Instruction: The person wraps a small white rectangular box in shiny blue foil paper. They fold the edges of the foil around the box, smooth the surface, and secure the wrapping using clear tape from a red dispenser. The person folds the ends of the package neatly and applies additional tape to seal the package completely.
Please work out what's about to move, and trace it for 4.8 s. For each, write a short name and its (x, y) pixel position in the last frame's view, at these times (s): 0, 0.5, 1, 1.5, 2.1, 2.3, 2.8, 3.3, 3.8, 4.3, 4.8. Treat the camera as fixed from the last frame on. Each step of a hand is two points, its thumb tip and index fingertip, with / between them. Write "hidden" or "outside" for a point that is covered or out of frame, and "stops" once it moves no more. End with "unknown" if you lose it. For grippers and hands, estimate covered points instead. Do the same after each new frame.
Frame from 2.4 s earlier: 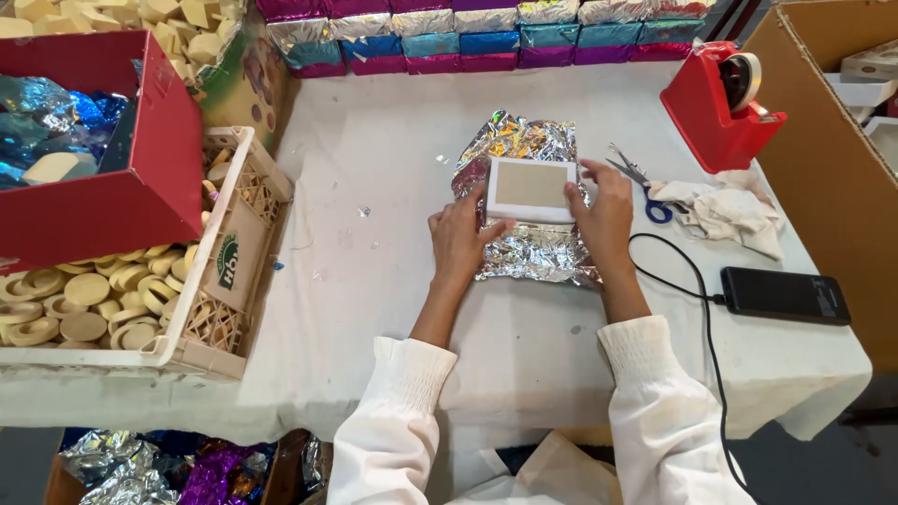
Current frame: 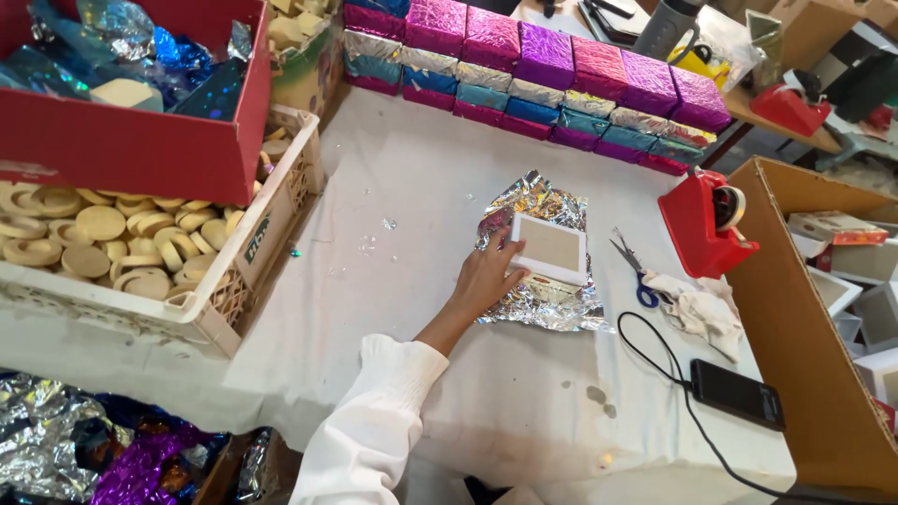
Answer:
left hand: (527, 272)/(521, 241) (521, 266)/(511, 237) (521, 264)/(512, 240) (517, 193)/(505, 172) (522, 192)/(508, 169) (523, 193)/(519, 171) (527, 193)/(525, 179) (517, 178)/(510, 179) (537, 202)/(537, 160) (520, 230)/(519, 225) (536, 267)/(523, 230)

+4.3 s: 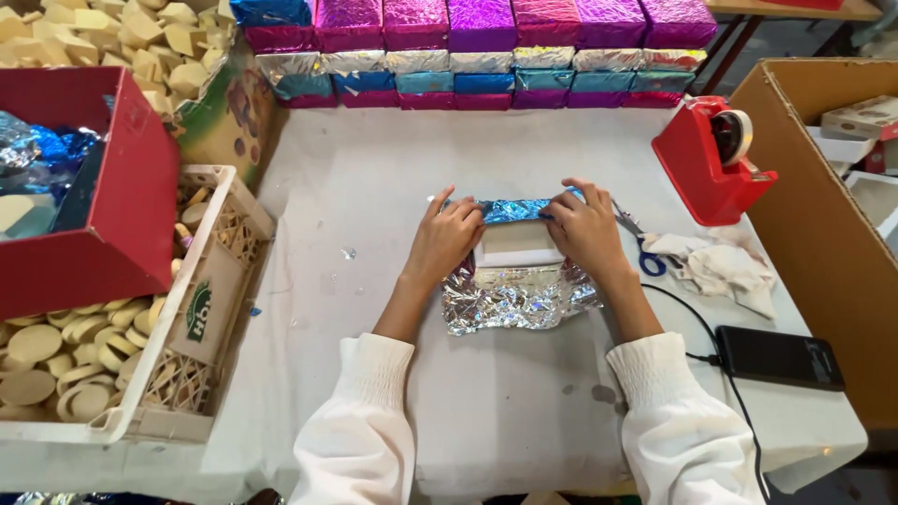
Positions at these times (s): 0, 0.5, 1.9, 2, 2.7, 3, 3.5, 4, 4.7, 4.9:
blue and silver foil sheet: (516, 262) (519, 263) (513, 256) (514, 258) (517, 238) stops
left hand: (483, 226)/(480, 220) (507, 267)/(483, 227) (543, 329)/(526, 277) (527, 347)/(521, 295) (525, 231)/(519, 230) (519, 232)/(514, 226) (472, 261)/(472, 225) (446, 220)/(447, 202) (515, 221)/(511, 203) (506, 226)/(498, 209)
right hand: (551, 221)/(545, 209) (537, 249)/(546, 213) (538, 264)/(548, 237) (536, 266)/(548, 239) (565, 244)/(562, 233) (545, 249)/(558, 226) (550, 239)/(559, 234) stops

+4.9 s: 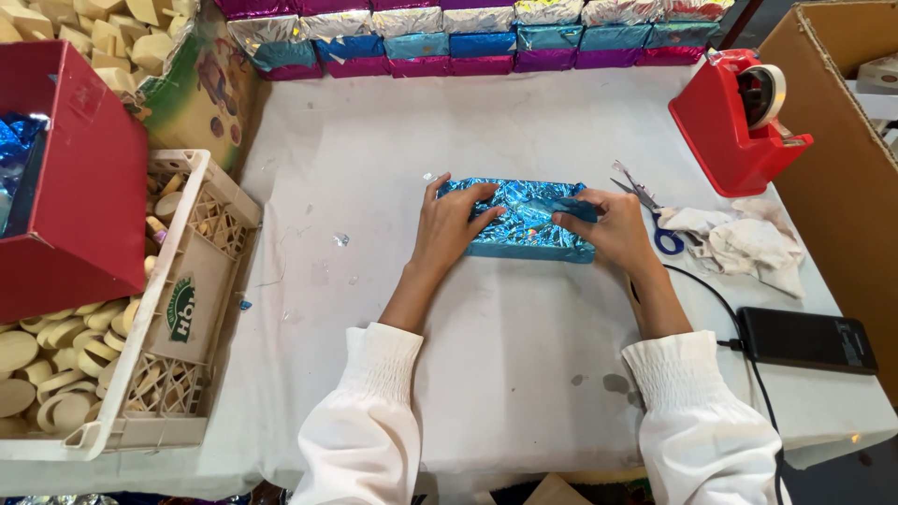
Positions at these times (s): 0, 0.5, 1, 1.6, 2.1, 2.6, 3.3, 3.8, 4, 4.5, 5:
left hand: (505, 209)/(495, 190) (502, 214)/(489, 209) (555, 244)/(533, 227) (550, 236)/(534, 230) (545, 237)/(531, 225) (471, 209)/(432, 165) (432, 276)/(441, 207) (517, 235)/(512, 235) (526, 249)/(530, 230) (544, 236)/(525, 235) (558, 238)/(529, 241)
right hand: (556, 220)/(569, 215) (558, 215)/(563, 188) (565, 214)/(572, 173) (576, 200)/(596, 169) (555, 220)/(554, 220) (556, 220)/(553, 223) (556, 218)/(552, 221) (557, 218)/(553, 221) (560, 219)/(558, 220) (564, 215)/(559, 207) (758, 135)/(772, 118)

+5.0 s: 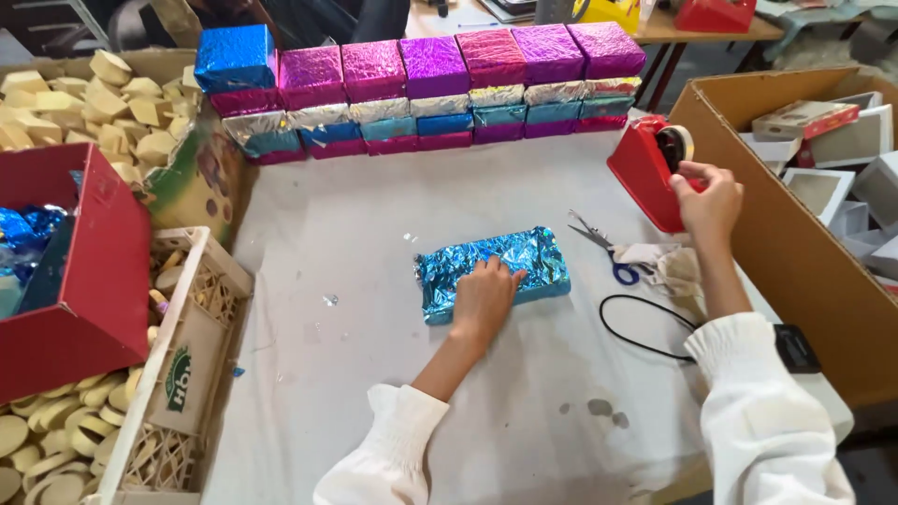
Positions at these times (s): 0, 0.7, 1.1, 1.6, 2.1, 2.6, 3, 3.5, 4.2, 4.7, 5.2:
strip of clear tape: hidden hidden hidden (695, 166) (709, 157) (705, 169) (705, 178) (709, 182) stops
left hand: (526, 273)/(500, 279) (532, 284)/(498, 271) (530, 285)/(495, 270) (531, 285)/(495, 267) (529, 285)/(496, 267) (510, 280)/(497, 265) (501, 280)/(496, 262) (500, 280)/(495, 263) (510, 275)/(495, 272) (504, 276)/(496, 273) (493, 278)/(494, 276)
right hand: (676, 176)/(684, 163) (695, 160)/(710, 170) (704, 165)/(709, 170) (703, 172)/(708, 161) (714, 160)/(740, 149) (716, 176)/(760, 144) (719, 195)/(755, 165) (731, 192)/(722, 200) (713, 191)/(713, 199) stops

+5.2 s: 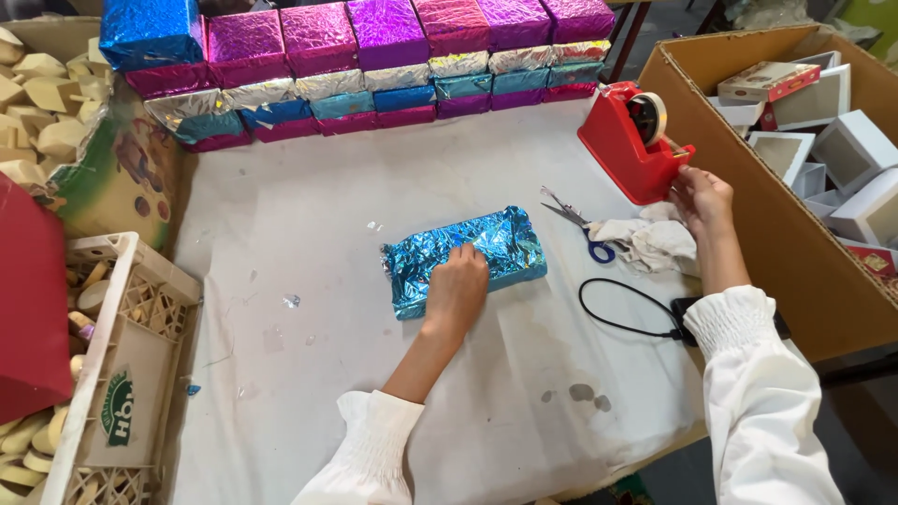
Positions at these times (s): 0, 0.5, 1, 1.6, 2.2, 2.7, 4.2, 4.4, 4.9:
strip of clear tape: (679, 157) (679, 156) (680, 157) (671, 186) (579, 167) (506, 206) (500, 203) (496, 204) (491, 207)
left hand: (470, 270)/(471, 267) (469, 271)/(470, 267) (469, 270)/(469, 268) (468, 269)/(468, 266) (476, 270)/(470, 267) (462, 268)/(453, 251) (474, 266)/(461, 228) (470, 263)/(457, 236) (468, 262)/(460, 258)
right hand: (686, 165)/(684, 170) (686, 161)/(682, 167) (687, 162)/(683, 168) (679, 176)/(674, 188) (563, 173)/(600, 143) (487, 249)/(503, 200) (484, 249)/(491, 191) (484, 250)/(486, 192) (482, 258)/(480, 191)

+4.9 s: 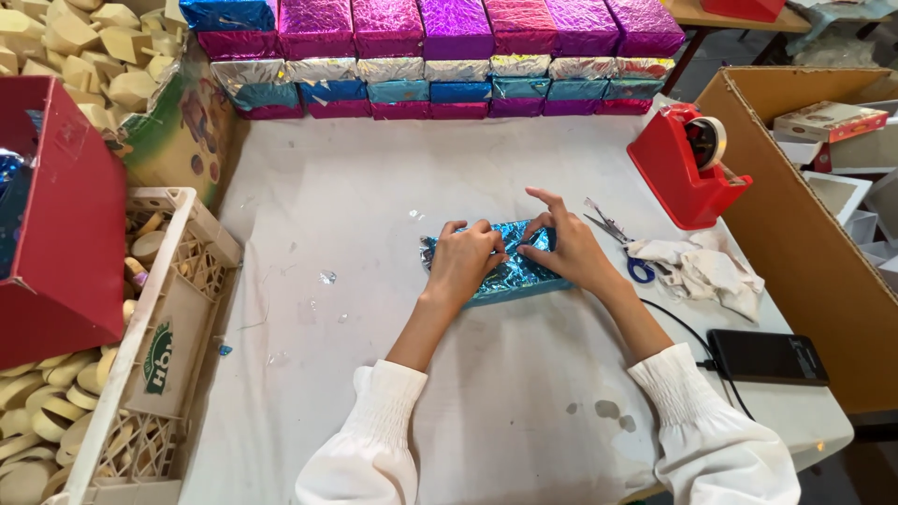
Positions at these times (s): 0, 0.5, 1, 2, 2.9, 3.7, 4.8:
strip of clear tape: (539, 205) (547, 200) (539, 204) (592, 194) (542, 223) (540, 227) (526, 235)
left hand: (506, 257)/(499, 252) (506, 260)/(497, 233) (498, 254)/(491, 246) (548, 275)/(525, 267) (524, 268)/(523, 263) (543, 281)/(521, 265) (552, 294)/(518, 258)
right hand: (521, 254)/(530, 187) (521, 246)/(544, 184) (521, 249)/(530, 189) (571, 209)/(599, 170) (548, 250)/(540, 214) (536, 229)/(535, 231) (533, 245)/(536, 226)

